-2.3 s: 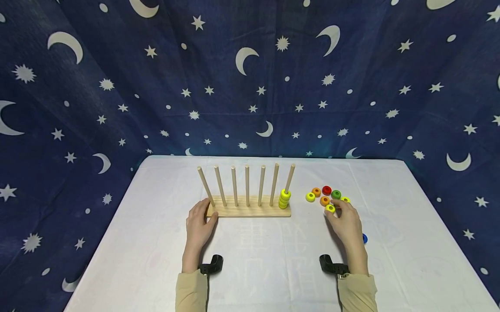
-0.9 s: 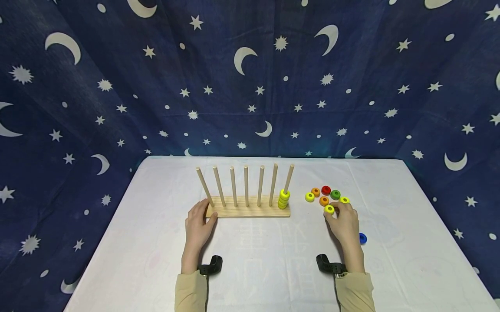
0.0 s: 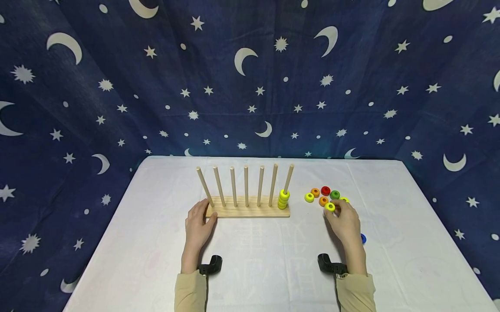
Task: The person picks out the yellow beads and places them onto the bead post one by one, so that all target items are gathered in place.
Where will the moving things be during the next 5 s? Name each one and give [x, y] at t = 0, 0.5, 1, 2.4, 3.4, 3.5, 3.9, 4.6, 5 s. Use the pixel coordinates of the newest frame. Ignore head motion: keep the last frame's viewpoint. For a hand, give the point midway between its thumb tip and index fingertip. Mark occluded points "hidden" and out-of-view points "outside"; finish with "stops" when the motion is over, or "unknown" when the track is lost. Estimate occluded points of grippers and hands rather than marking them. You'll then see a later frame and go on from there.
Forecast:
yellow bead: [330, 207] [328, 204] [324, 202] [317, 190] [311, 176] [310, 174] [308, 170] [301, 166] [297, 164]
right hand: [333, 207] [331, 204] [327, 202] [319, 191] [312, 176] [311, 175] [308, 170] [302, 166] [297, 164]

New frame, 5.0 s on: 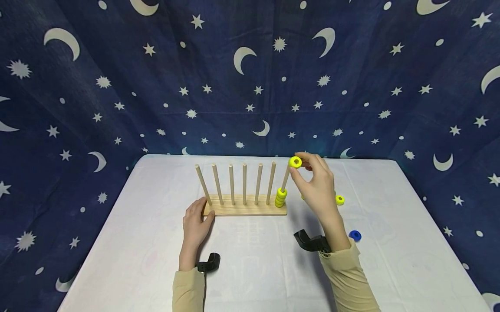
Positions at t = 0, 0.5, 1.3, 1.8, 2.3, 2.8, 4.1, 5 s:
yellow bead: [295, 162] [291, 161] [290, 164] [290, 168] [289, 170] [283, 188] stops
right hand: [295, 162] [290, 161] [289, 164] [289, 168] [288, 170] [290, 172] [301, 185] [307, 191]

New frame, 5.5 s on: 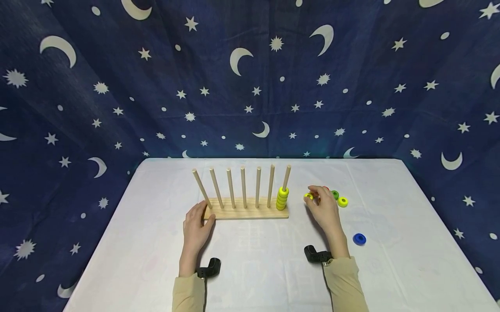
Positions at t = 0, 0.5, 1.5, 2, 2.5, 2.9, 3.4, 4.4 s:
yellow bead: [309, 197] [308, 198] [305, 199] [307, 197] [309, 192] [312, 189] [314, 186] [316, 184]
right hand: [309, 193] [308, 195] [307, 199] [308, 197] [310, 192] [312, 189] [315, 186] [317, 185]

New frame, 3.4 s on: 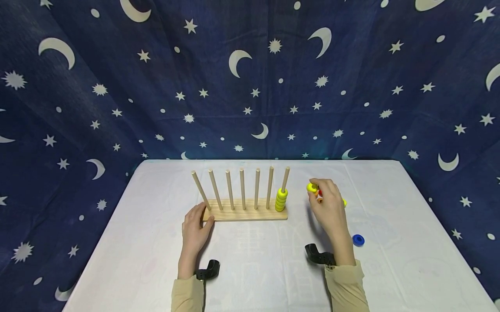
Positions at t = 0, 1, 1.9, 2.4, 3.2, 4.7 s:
yellow bead: [312, 187] [315, 185] [308, 176] [298, 171] [291, 166] [283, 188]
right hand: [313, 187] [315, 186] [308, 176] [298, 171] [290, 167] [288, 170]

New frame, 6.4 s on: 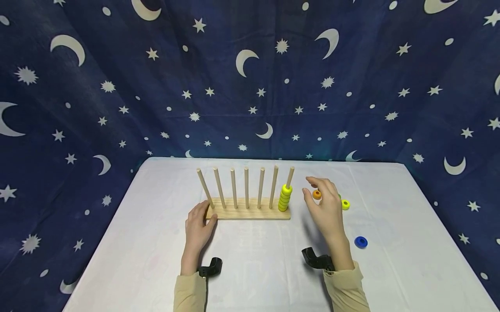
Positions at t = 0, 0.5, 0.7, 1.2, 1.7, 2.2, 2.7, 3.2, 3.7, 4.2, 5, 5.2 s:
right hand: [307, 185] [312, 188] [314, 189] [321, 190] [328, 191] [333, 193] [338, 196] [345, 198] [348, 201] stops

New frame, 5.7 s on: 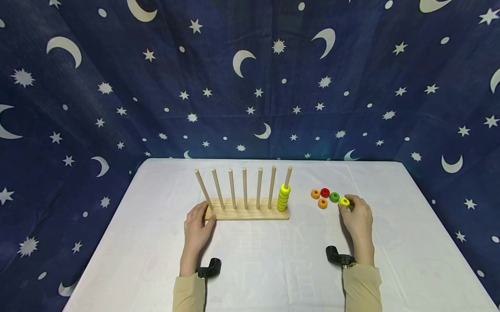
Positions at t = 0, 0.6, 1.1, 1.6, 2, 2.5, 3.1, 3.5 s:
yellow bead: [345, 202] [343, 198] [342, 194] [340, 190] [339, 188] [337, 185] [329, 178] [323, 173]
right hand: [348, 201] [348, 197] [347, 193] [343, 190] [343, 188] [341, 185] [332, 178] [325, 173]

